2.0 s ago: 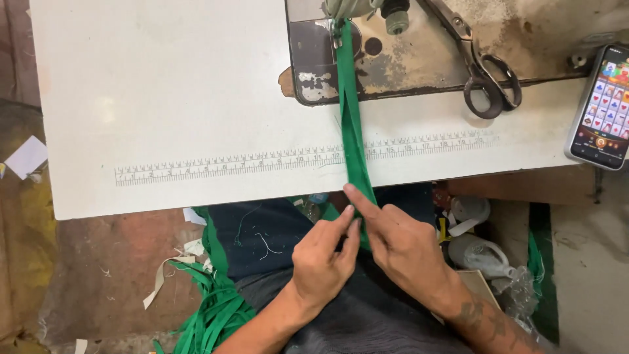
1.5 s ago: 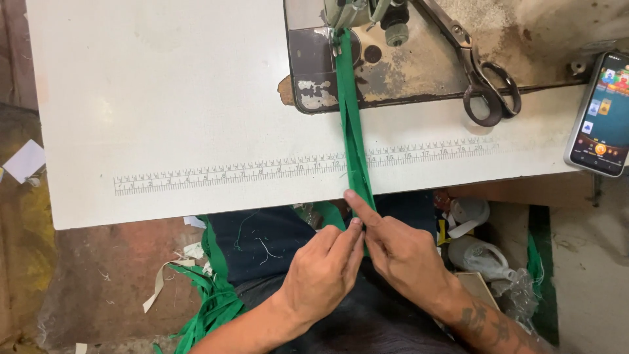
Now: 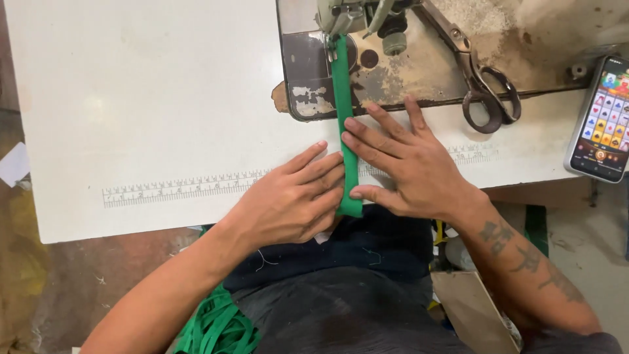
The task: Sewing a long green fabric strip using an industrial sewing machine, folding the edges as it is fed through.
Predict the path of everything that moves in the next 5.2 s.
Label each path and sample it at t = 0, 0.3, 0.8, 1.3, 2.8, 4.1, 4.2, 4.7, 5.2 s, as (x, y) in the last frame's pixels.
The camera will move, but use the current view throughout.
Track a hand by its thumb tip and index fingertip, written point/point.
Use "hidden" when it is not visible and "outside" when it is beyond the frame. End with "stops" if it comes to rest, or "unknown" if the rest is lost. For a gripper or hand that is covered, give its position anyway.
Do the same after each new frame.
long green fabric strip: (348, 143) (346, 135) (346, 126) (346, 130) (356, 160) (350, 137) stops
left hand: (341, 210)/(342, 185) (337, 215)/(347, 189) (329, 171)/(341, 153) (357, 169)/(344, 133) (346, 195)/(350, 169) (334, 214)/(351, 181) (333, 213)/(351, 180) (337, 212)/(352, 183) (337, 214)/(355, 186)
right hand: (352, 193)/(342, 134) (351, 200)/(342, 141) (348, 169)/(338, 111) (346, 138)/(340, 90) (368, 228)/(353, 193) (337, 201)/(340, 138) (340, 201)/(343, 136) (344, 201)/(343, 138) (355, 204)/(346, 147)

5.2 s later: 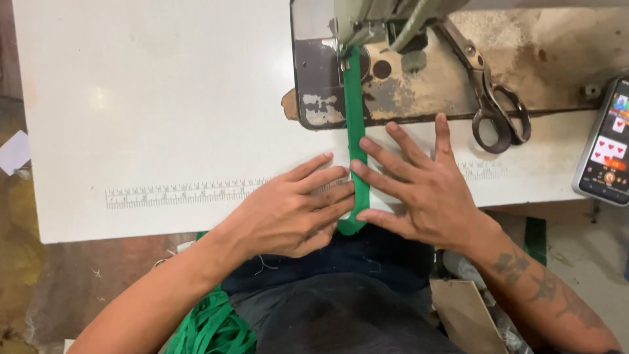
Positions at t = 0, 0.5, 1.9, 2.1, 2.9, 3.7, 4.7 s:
long green fabric strip: (357, 148) (359, 143) (347, 164) (352, 167) (354, 158) (351, 140) (357, 146)
left hand: (338, 228)/(357, 199) (330, 178)/(352, 157) (350, 239)/(347, 233) (356, 240)/(357, 228) (345, 216)/(348, 197) (332, 223)/(356, 197) (339, 222)/(358, 198)
right hand: (357, 218)/(350, 161) (355, 179)/(348, 117) (350, 231)/(339, 199) (354, 235)/(346, 201) (365, 194)/(371, 149) (346, 210)/(344, 159) (358, 214)/(352, 163)

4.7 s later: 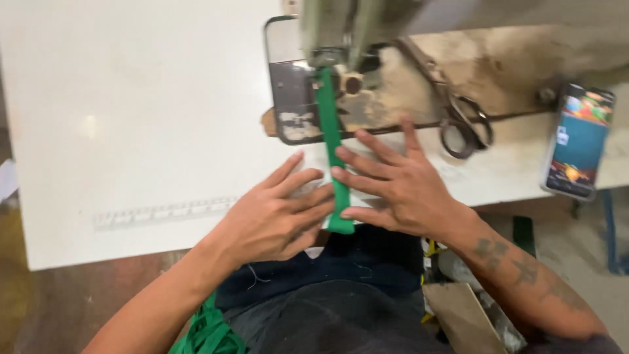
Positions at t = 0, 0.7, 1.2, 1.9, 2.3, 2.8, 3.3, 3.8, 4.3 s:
long green fabric strip: (334, 152) (323, 172) (333, 185) (330, 182) (329, 176) (334, 173) (333, 180) (333, 167) (329, 152)
left hand: (322, 226)/(338, 202) (297, 174)/(312, 154) (346, 277)/(335, 288) (332, 250)/(317, 226) (336, 247)/(335, 238) (327, 220)/(335, 198) (330, 227)/(335, 202) (325, 229)/(330, 208) (318, 235)/(335, 209)
right hand: (341, 217)/(330, 169) (322, 167)/(320, 119) (336, 239)/(349, 170) (340, 242)/(328, 211) (336, 243)/(326, 211) (343, 241)/(328, 212) (343, 254)/(341, 227) (334, 212)/(323, 160) (329, 221)/(322, 165)

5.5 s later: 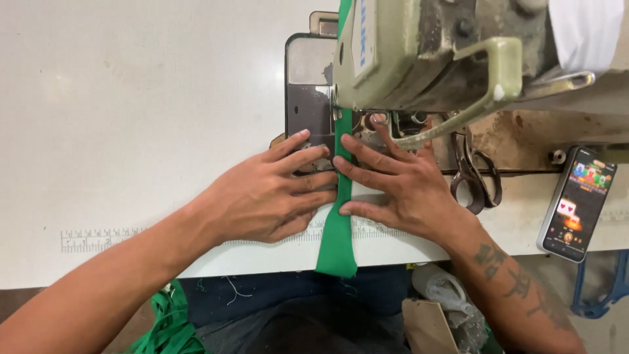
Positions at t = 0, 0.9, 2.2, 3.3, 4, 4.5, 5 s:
long green fabric strip: (344, 185) (345, 224) (346, 216) (344, 201) (338, 185) (337, 188) (344, 197)
left hand: (316, 215)/(335, 196) (333, 286)/(329, 265) (325, 269)/(346, 246) (328, 273)/(339, 246) (313, 268)/(332, 236) (317, 272)/(334, 240) (320, 243)/(338, 213)
right hand: (343, 210)/(335, 162) (360, 286)/(363, 243) (340, 292)/(330, 246) (336, 259)/(340, 191) (329, 259)/(332, 197) (331, 258)/(330, 200) (340, 240)/(336, 179)

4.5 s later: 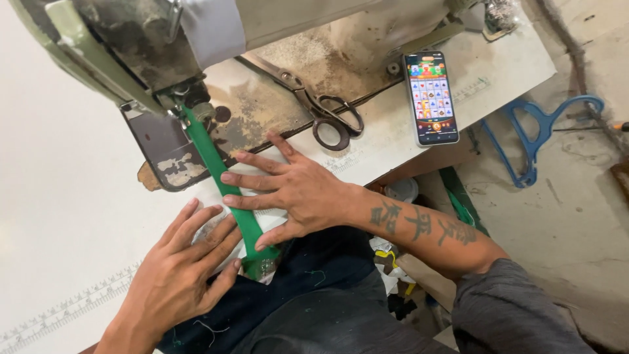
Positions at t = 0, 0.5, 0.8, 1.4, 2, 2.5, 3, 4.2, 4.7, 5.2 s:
long green fabric strip: (226, 185) (234, 189) (231, 192) (241, 211) (235, 206) (241, 196) (238, 209) (239, 209) (242, 212) (233, 190)
left hand: (242, 264)/(244, 229) (229, 237)/(238, 205) (213, 217)/(221, 189) (281, 288)/(276, 289) (257, 270)/(248, 262) (274, 276)/(266, 256) (243, 250)/(240, 217) (244, 269)/(244, 235) (246, 266)/(248, 234) (222, 222)/(228, 197)
right hand: (260, 248)/(224, 198) (256, 228)/(213, 178) (244, 212)/(207, 161) (247, 269)/(252, 194) (271, 271)/(242, 239) (284, 267)/(258, 240) (279, 289)/(258, 242) (254, 247)/(224, 198) (261, 248)/(227, 203) (248, 211)/(210, 164)

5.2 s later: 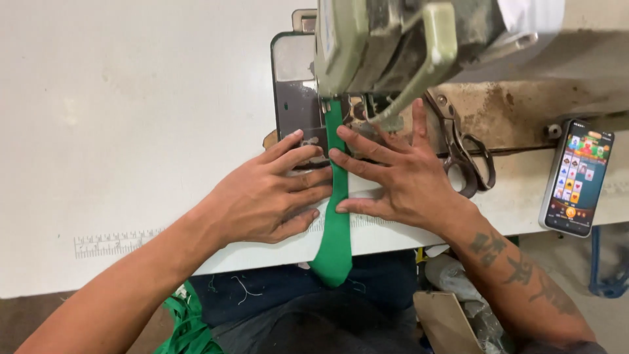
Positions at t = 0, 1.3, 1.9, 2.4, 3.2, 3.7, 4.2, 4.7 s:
long green fabric strip: (339, 187) (343, 216) (338, 207) (336, 196) (338, 217) (339, 222) (339, 205) (333, 201)
left hand: (320, 216)/(332, 192) (341, 280)/(337, 261) (326, 243)/(335, 215) (328, 244)/(341, 220) (333, 253)/(327, 234) (331, 256)/(331, 231) (340, 256)/(336, 231) (321, 266)/(330, 234)
right hand: (339, 209)/(332, 153) (354, 278)/(342, 242) (342, 280)/(325, 239) (347, 277)/(320, 240) (324, 239)/(326, 179) (324, 240)/(327, 179) (333, 240)/(334, 183) (320, 246)/(325, 181)

